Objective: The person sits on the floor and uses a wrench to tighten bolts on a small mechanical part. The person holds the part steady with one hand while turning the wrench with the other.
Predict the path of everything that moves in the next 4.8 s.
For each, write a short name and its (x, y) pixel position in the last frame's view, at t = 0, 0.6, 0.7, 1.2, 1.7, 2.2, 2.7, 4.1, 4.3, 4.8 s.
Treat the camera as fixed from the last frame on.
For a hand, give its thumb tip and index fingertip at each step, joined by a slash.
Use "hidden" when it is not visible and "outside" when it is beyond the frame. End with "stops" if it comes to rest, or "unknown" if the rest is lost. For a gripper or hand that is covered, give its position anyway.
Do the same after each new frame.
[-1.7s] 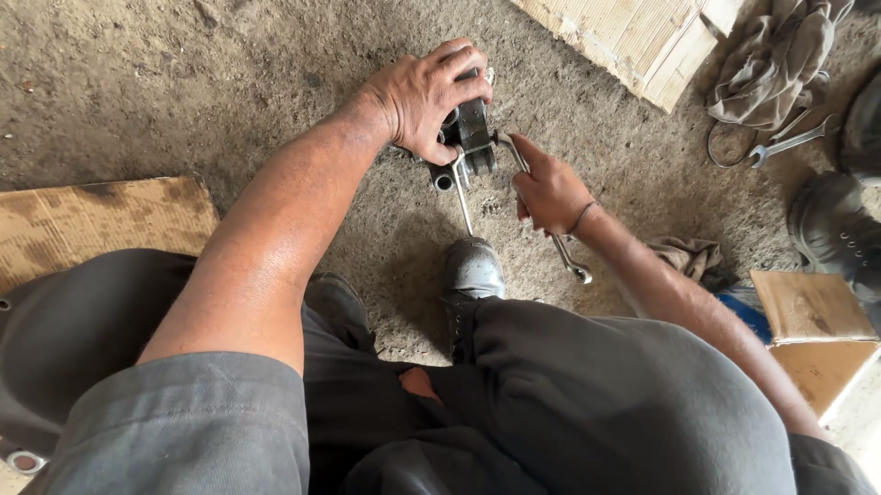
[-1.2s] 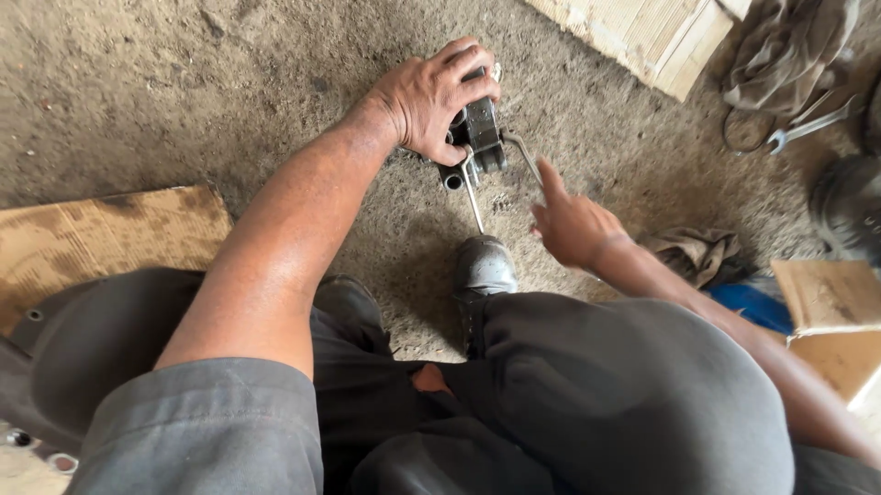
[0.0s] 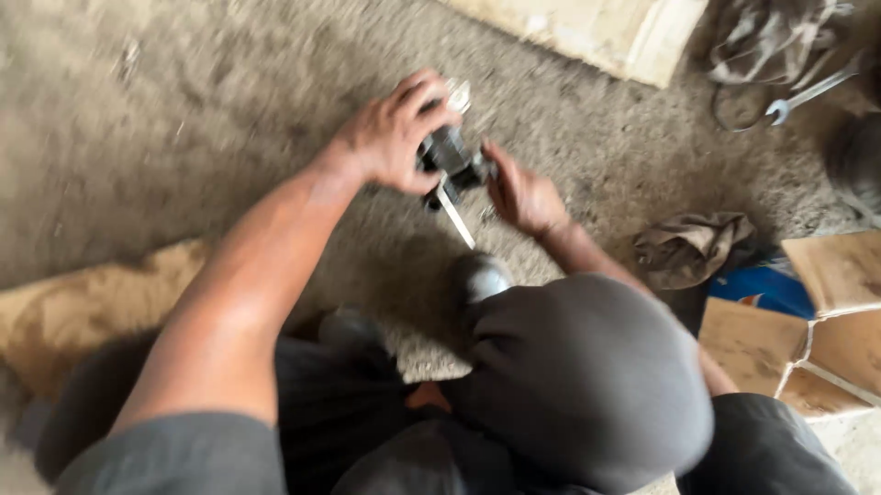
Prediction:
long silver offset ring wrench: (501, 195) (533, 193) (538, 196) (560, 204) (552, 210) (540, 229) (514, 217) (551, 219) (548, 227) (527, 236)
left hand: (430, 176)/(448, 120) (444, 170)/(464, 106) (448, 168)/(467, 105) (452, 167)/(474, 105) (445, 170)/(472, 107) (443, 186)/(467, 126) (440, 184)/(457, 134) (447, 179)/(470, 122) (445, 181)/(468, 124) (441, 189)/(459, 145)
right hand: (489, 187)/(487, 146) (515, 145)/(515, 127) (527, 147)/(532, 130) (503, 152)/(503, 156) (531, 212)/(539, 162) (532, 238)/(551, 246) (500, 221)/(506, 188) (536, 230)/(549, 193) (542, 235)/(561, 239) (527, 249)/(529, 237)

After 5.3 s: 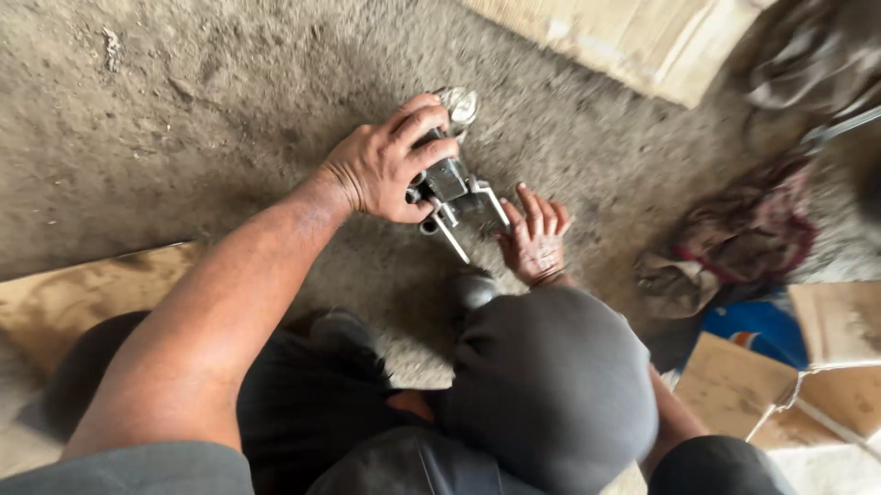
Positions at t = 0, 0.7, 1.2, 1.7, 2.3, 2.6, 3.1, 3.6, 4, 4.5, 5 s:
long silver offset ring wrench: (509, 228) (556, 241) (542, 250) (517, 271) (506, 240) (527, 231) (548, 249) (544, 267) (522, 277) (504, 279) (518, 232)
left hand: (430, 196)/(450, 145) (443, 192)/(472, 128) (441, 200)/(468, 141) (429, 210)/(449, 169) (427, 211)/(451, 159) (430, 207)/(459, 146) (439, 206)/(468, 150) (441, 209)/(467, 155) (441, 216)/(455, 177) (440, 246)/(450, 202) (440, 218)/(467, 165)
right hand: (501, 236)/(508, 201) (514, 191)/(505, 171) (528, 264)/(543, 227) (518, 288)/(519, 268) (498, 235)/(510, 205) (509, 188)/(513, 193) (505, 210)/(498, 192) (534, 284)/(552, 269) (517, 292)/(534, 300) (490, 275)/(492, 245) (503, 213)/(504, 174)

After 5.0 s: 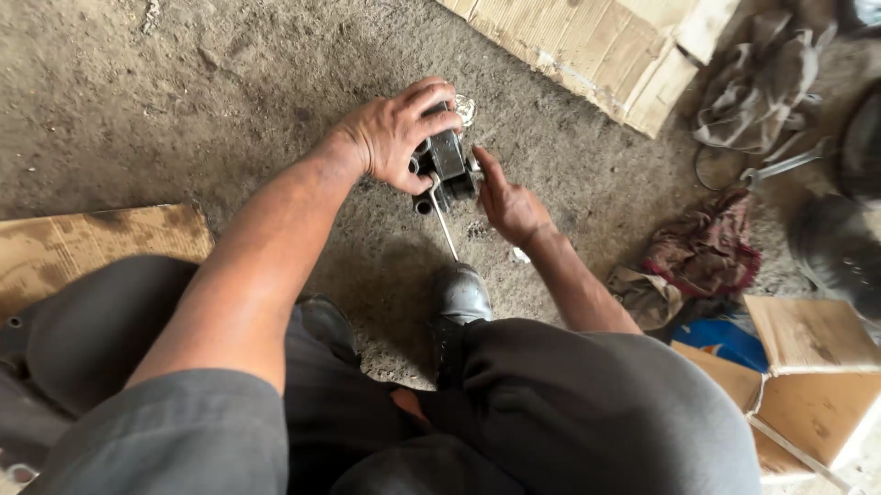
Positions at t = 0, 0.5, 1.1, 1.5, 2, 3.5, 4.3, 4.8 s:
long silver offset ring wrench: (498, 210) (538, 221) (520, 228) (492, 252) (483, 228) (517, 254) (481, 260) (522, 237)
left hand: (423, 178)/(455, 120) (437, 172)/(471, 113) (436, 184)/(464, 125) (421, 188)/(443, 144) (426, 181)/(448, 137) (429, 198)/(456, 152) (423, 217)/(446, 174) (432, 209)/(464, 152)
right hand: (484, 188)/(487, 152) (498, 174)/(490, 155) (520, 243)/(534, 246) (492, 263)/(495, 250) (481, 236)/(486, 205) (512, 271)/(527, 274) (477, 259)/(483, 234) (513, 210)/(517, 180)

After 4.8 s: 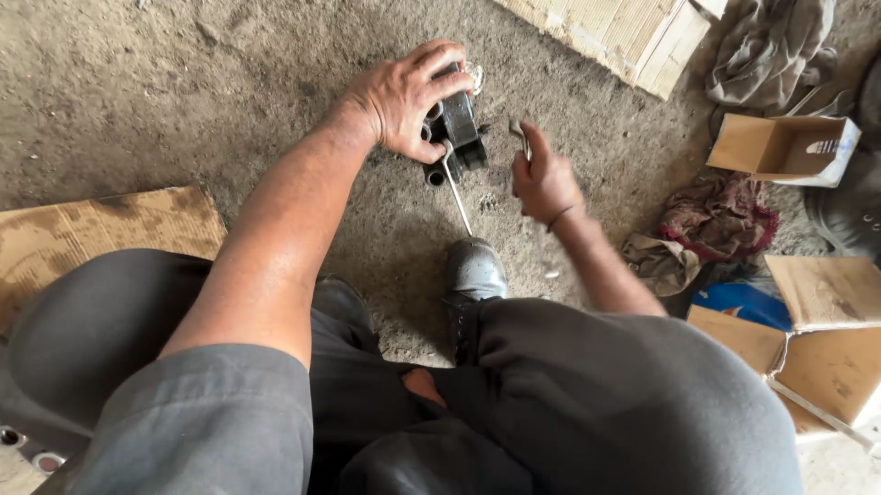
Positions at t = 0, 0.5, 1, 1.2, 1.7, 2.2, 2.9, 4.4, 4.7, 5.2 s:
long silver offset ring wrench: (531, 176) (539, 204) (526, 204) (508, 211) (508, 218) (512, 198) (541, 220) (501, 197) (534, 222) (538, 221)
left hand: (432, 147)/(466, 78) (445, 147)/(477, 85) (435, 152)/(463, 99) (428, 157)/(452, 110) (446, 160)/(467, 112) (441, 167)/(471, 98) (447, 165)/(478, 104) (435, 175)/(466, 118) (435, 169)/(470, 103) (448, 172)/(480, 109)
right hand: (521, 146)/(525, 113) (506, 151)/(501, 130) (527, 216)/(536, 223) (513, 217)/(514, 220) (484, 220)/(495, 187) (502, 163)/(498, 129) (502, 154)/(499, 151) (491, 192)/(501, 153) (529, 176)/(535, 138) (514, 180)/(505, 152)

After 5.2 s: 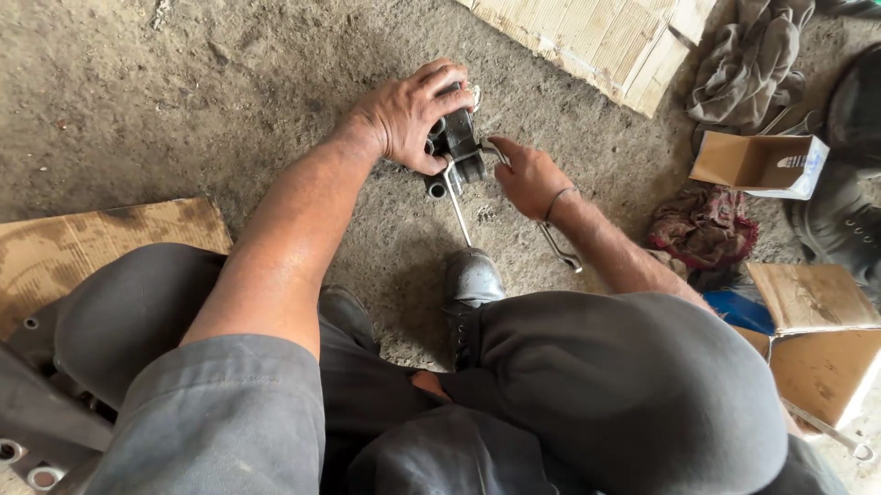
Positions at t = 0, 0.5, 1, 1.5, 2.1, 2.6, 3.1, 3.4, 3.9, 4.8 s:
long silver offset ring wrench: (533, 209) (524, 211) (500, 213) (505, 184) (557, 196) (541, 208) (522, 217) (518, 224) (509, 216) (551, 219)
left hand: (439, 163)/(469, 98) (432, 166)/(455, 117) (434, 165)/(452, 118) (441, 160)/(468, 100) (453, 160)/(481, 106) (453, 169)/(480, 117) (441, 175)/(466, 127) (448, 183)/(472, 134) (434, 183)/(466, 121) (450, 182)/(476, 127)
right hand: (506, 168)/(496, 142) (519, 221)/(534, 231) (487, 218)/(492, 191) (497, 166)/(497, 132) (516, 165)/(501, 145) (536, 219)/(545, 224) (520, 245)/(521, 235) (499, 228)/(506, 200) (494, 184)/(492, 146) (514, 184)/(503, 162)

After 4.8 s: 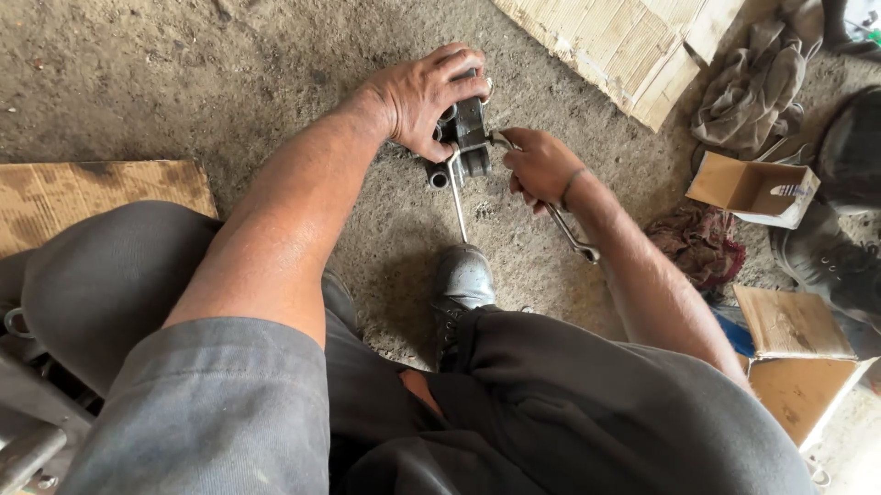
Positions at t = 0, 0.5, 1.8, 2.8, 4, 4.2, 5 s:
long silver offset ring wrench: (546, 201) (529, 206) (498, 198) (528, 212) (492, 213) (499, 207) (542, 238)
left hand: (443, 148)/(480, 89) (436, 148)/(475, 92) (431, 158)/(472, 100) (439, 156)/(478, 100) (428, 180)/(465, 123) (432, 177)/(469, 113) (448, 178)/(484, 124)
right hand: (513, 157)/(504, 133) (519, 216)/(529, 219) (490, 188)/(494, 149) (528, 221)/(535, 217) (482, 205)/(494, 163) (488, 192)/(497, 152) (512, 196)/(502, 169)

